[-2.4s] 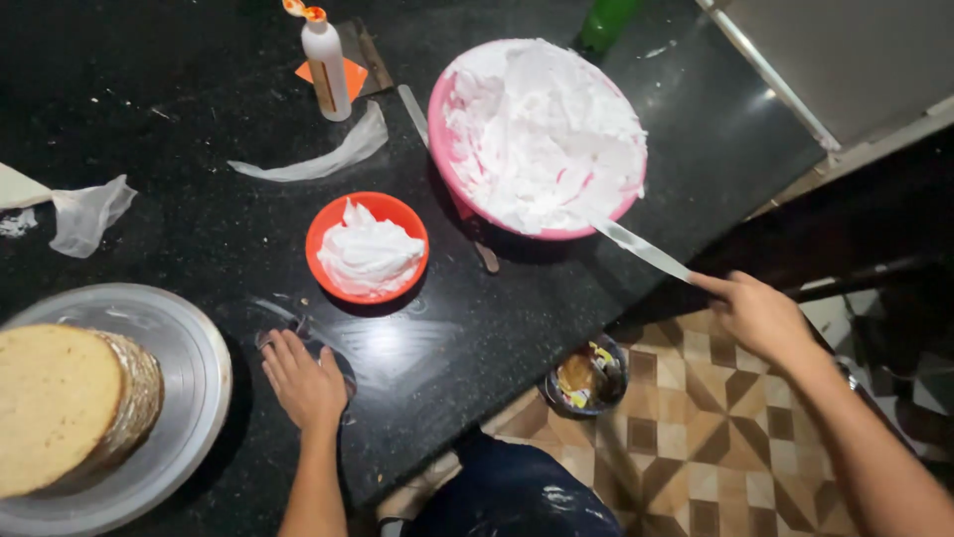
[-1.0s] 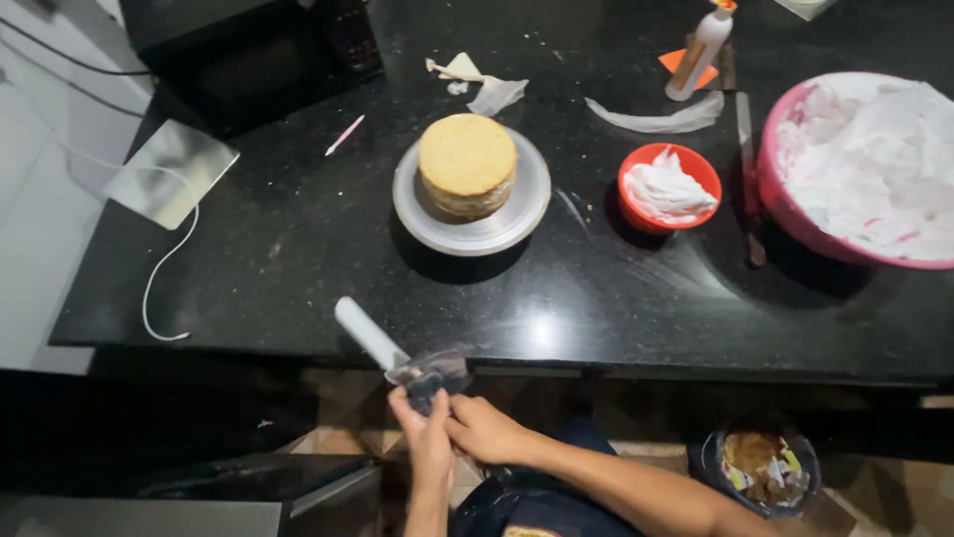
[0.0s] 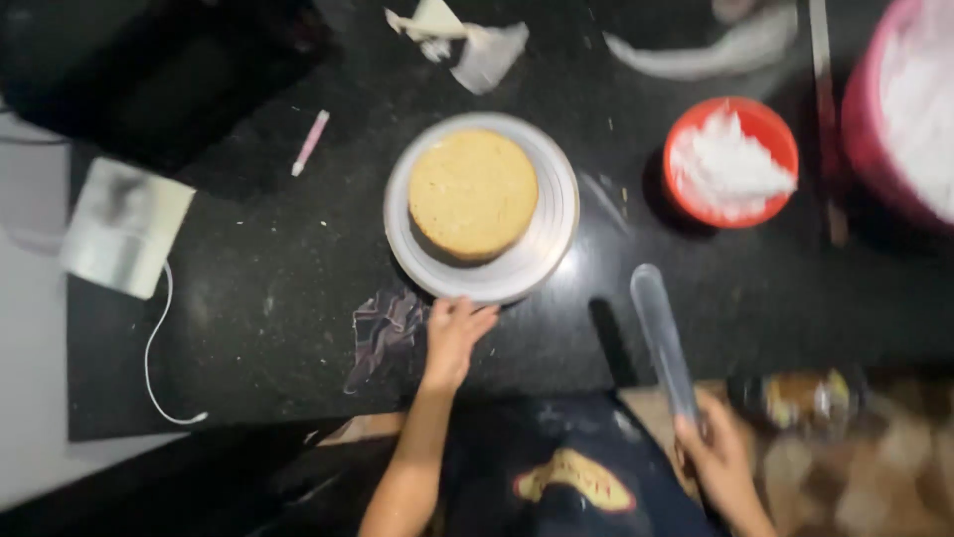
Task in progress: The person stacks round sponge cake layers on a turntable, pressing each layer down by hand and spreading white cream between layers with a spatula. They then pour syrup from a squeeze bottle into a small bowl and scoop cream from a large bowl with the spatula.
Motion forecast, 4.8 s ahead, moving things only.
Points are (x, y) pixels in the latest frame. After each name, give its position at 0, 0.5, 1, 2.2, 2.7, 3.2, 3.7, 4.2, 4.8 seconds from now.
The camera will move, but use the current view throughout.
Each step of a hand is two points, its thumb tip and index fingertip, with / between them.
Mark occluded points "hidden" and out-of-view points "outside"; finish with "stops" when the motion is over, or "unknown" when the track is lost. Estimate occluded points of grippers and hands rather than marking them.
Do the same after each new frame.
long metal icing spatula with black handle: (674, 380) (585, 379) (564, 357) (518, 344) (564, 388) (636, 450) (622, 435) (619, 431) (617, 427)
round silver cake turntable: (481, 209) (481, 231) (478, 241) (477, 242) (474, 236) (489, 245) stops
round layered sponge cake: (473, 194) (482, 216) (480, 228) (481, 225) (481, 220) (491, 229) stops
left hand: (463, 299)/(467, 298) (429, 301)/(424, 291) (427, 307)/(427, 297) (438, 307)/(435, 296) (437, 304)/(437, 298) (411, 214)/(430, 216) (536, 432)/(549, 414) (500, 404)/(507, 385) (475, 355)/(479, 340)
right hand: (673, 424)/(675, 400) (578, 407)/(603, 369) (561, 371)/(581, 335) (519, 352)/(538, 316) (573, 420)/(581, 377) (638, 481)/(653, 448) (616, 457)/(635, 431) (616, 451)/(634, 428) (611, 445)/(627, 422)

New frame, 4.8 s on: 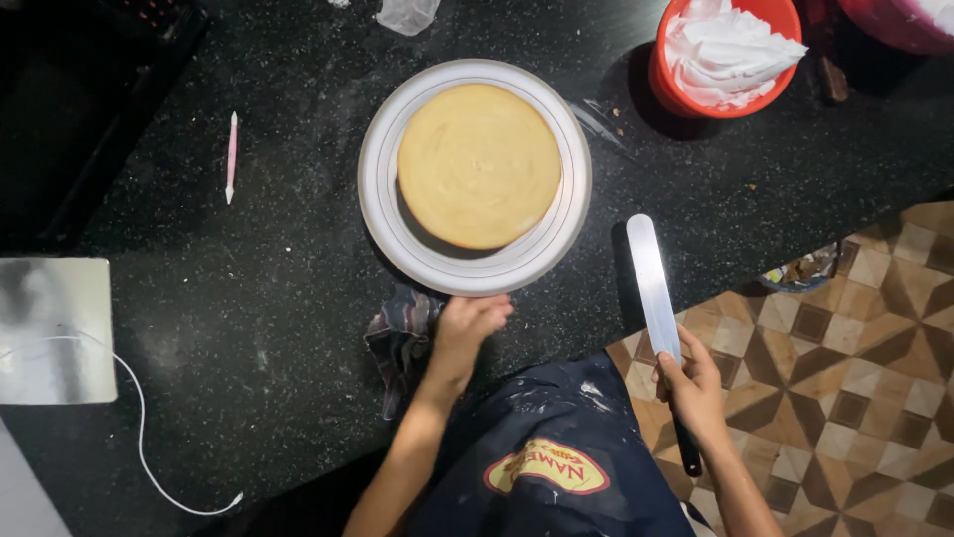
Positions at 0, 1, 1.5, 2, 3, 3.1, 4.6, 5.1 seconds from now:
long metal icing spatula with black handle: (663, 336) (619, 249) (619, 249) (619, 249) (619, 249) (619, 249) (619, 249) (623, 241)
round silver cake turntable: (475, 178) (485, 203) stops
round layered sponge cake: (479, 166) (485, 199) (466, 204) (473, 199) (473, 199) (473, 199) (474, 189) (469, 196)
left hand: (501, 312)/(498, 291) (391, 282)/(370, 249) (359, 215)/(401, 163) (350, 227)/(369, 174) (528, 356)/(529, 337) (505, 347)/(506, 329) (442, 306)/(444, 296) (408, 292)/(411, 286)
right hand: (662, 355)/(670, 325) (612, 208)/(617, 178) (557, 202)/(531, 155) (625, 189)/(584, 142) (654, 321)/(653, 296) (657, 327)/(655, 301) (615, 302)/(613, 277) (630, 276)/(646, 247)

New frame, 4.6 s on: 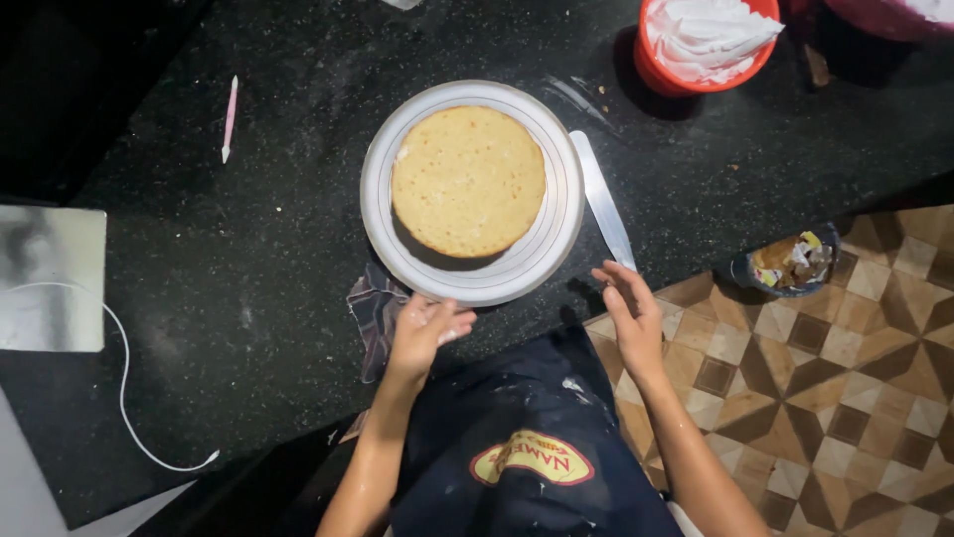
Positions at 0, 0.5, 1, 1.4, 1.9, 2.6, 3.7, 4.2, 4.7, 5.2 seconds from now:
long metal icing spatula with black handle: (616, 236) (615, 230) (629, 249) (651, 269) (626, 247) (585, 202) (617, 212) (642, 240) (646, 254) (608, 259)
round silver cake turntable: (473, 194) (473, 198) (487, 191) (492, 186) (482, 188) (456, 178) (456, 178) (449, 190) (480, 174) (480, 178)
round layered sponge cake: (468, 182) (464, 189) (463, 184) (456, 176) (467, 167) (470, 149) (490, 151) (476, 162) (477, 159) (458, 165)
left hand: (440, 298)/(443, 289) (407, 284)/(410, 279) (440, 295)/(451, 299) (426, 282)/(422, 276) (434, 284)/(424, 271) (381, 166)/(398, 125) (367, 238)/(349, 226) (389, 252)/(387, 234) (413, 263)/(413, 255) (388, 251)/(393, 246)
right hand: (608, 291)/(606, 266) (624, 266)/(639, 237) (634, 288)/(639, 261) (646, 304)/(649, 282) (625, 278)/(636, 245) (561, 127)/(522, 100) (625, 260)/(633, 220) (638, 274)/(646, 256) (641, 287)/(662, 248) (614, 302)/(629, 253)

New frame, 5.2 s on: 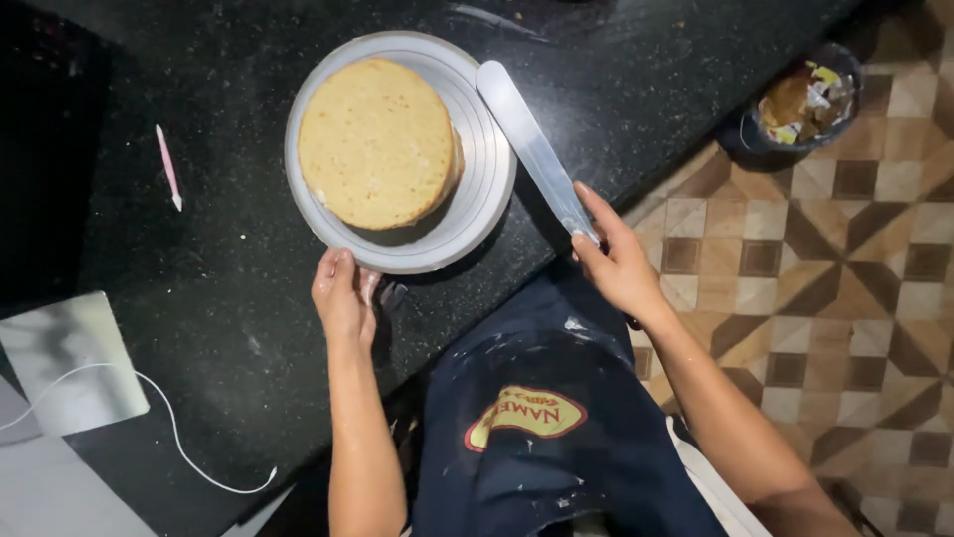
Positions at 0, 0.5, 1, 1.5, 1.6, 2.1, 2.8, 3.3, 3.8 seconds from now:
long metal icing spatula with black handle: (562, 197) (544, 206) (542, 208) (558, 233) (563, 239) (536, 343) (550, 334) (629, 226) (570, 198)
dark striped cloth: (386, 298) (386, 298) (386, 298) (386, 298) (386, 298) (376, 308) (354, 294) (364, 295) (364, 295)
round silver cake turntable: (401, 152) (397, 160) (396, 159) (398, 156) (398, 156) (390, 172) (390, 172) (373, 169) (363, 169)
round layered sponge cake: (377, 145) (377, 149) (377, 151) (377, 149) (376, 149) (375, 158) (375, 158) (357, 151) (349, 149)
left hand: (344, 252)/(349, 244) (354, 260)/(358, 253) (372, 268)/(377, 265) (413, 273)/(416, 264) (418, 273)/(424, 262) (389, 308)/(371, 287) (360, 296)/(321, 286) (391, 262)/(386, 255) (392, 263)/(386, 259)
right hand: (576, 241)/(580, 184) (560, 246)/(561, 191) (592, 271)/(568, 210) (609, 291)/(585, 234) (611, 291)/(589, 242) (576, 358)/(555, 331) (578, 345)/(556, 326) (638, 268)/(631, 213) (574, 240)/(571, 187)

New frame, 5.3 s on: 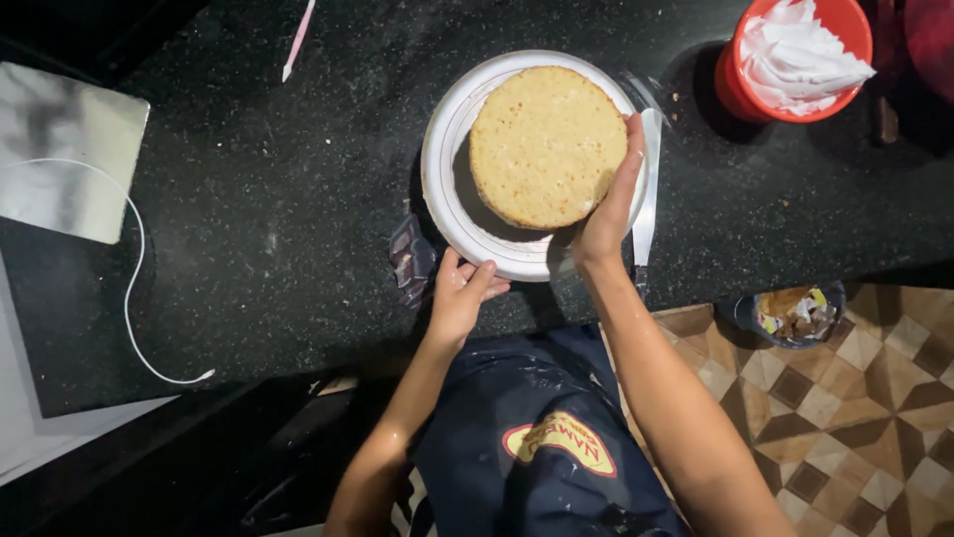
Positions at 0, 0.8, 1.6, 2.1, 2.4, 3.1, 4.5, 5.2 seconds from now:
long metal icing spatula with black handle: (644, 231) (644, 231) (642, 230) (667, 239) (533, 271) (373, 334) (515, 352) (511, 414)
dark striped cloth: (411, 260) (411, 260) (411, 260) (414, 260) (383, 304) (290, 301) (523, 320) (312, 270)
left hand: (490, 263)/(479, 240) (502, 261)/(500, 249) (491, 295)/(486, 273) (429, 282)/(428, 253) (343, 304)/(370, 279) (226, 343)/(249, 298) (489, 337)/(520, 322) (319, 263)/(285, 256)
right hand: (640, 153)/(631, 113) (673, 311)/(687, 291) (627, 282)/(650, 248) (659, 289)/(675, 261) (557, 325)/(561, 324) (432, 418)/(435, 404) (544, 402)/(539, 405) (541, 440)/(543, 432)

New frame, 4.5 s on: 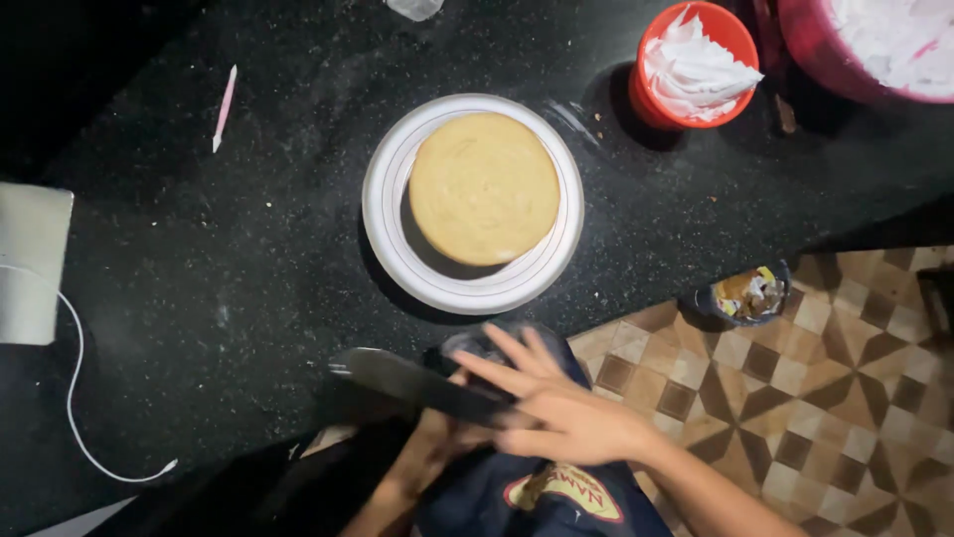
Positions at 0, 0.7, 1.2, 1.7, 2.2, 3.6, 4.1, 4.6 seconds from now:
long metal icing spatula with black handle: (470, 406) (481, 457) (759, 322) (821, 214) (833, 114) (765, 119) (785, 85) (763, 125)
dark striped cloth: (484, 355) (262, 342) (439, 335) (664, 256) (641, 258) stops
small red bowl of cream: (695, 66) (695, 66) (695, 66) (695, 66) (695, 66) (695, 66) (695, 66) (678, 107)
left hand: (449, 384)/(480, 359) (267, 337)/(230, 336) (474, 341)/(446, 327) (702, 273)/(694, 224) outside outside (596, 18)/(558, 7) (657, 130)/(654, 133)
right hand: (507, 448)/(505, 449) (512, 485)/(515, 473) (760, 346)/(750, 349) (838, 237)/(831, 222) (839, 126)/(838, 120) (791, 127)/(767, 110) (834, 103)/(811, 70) (758, 132)/(736, 117)

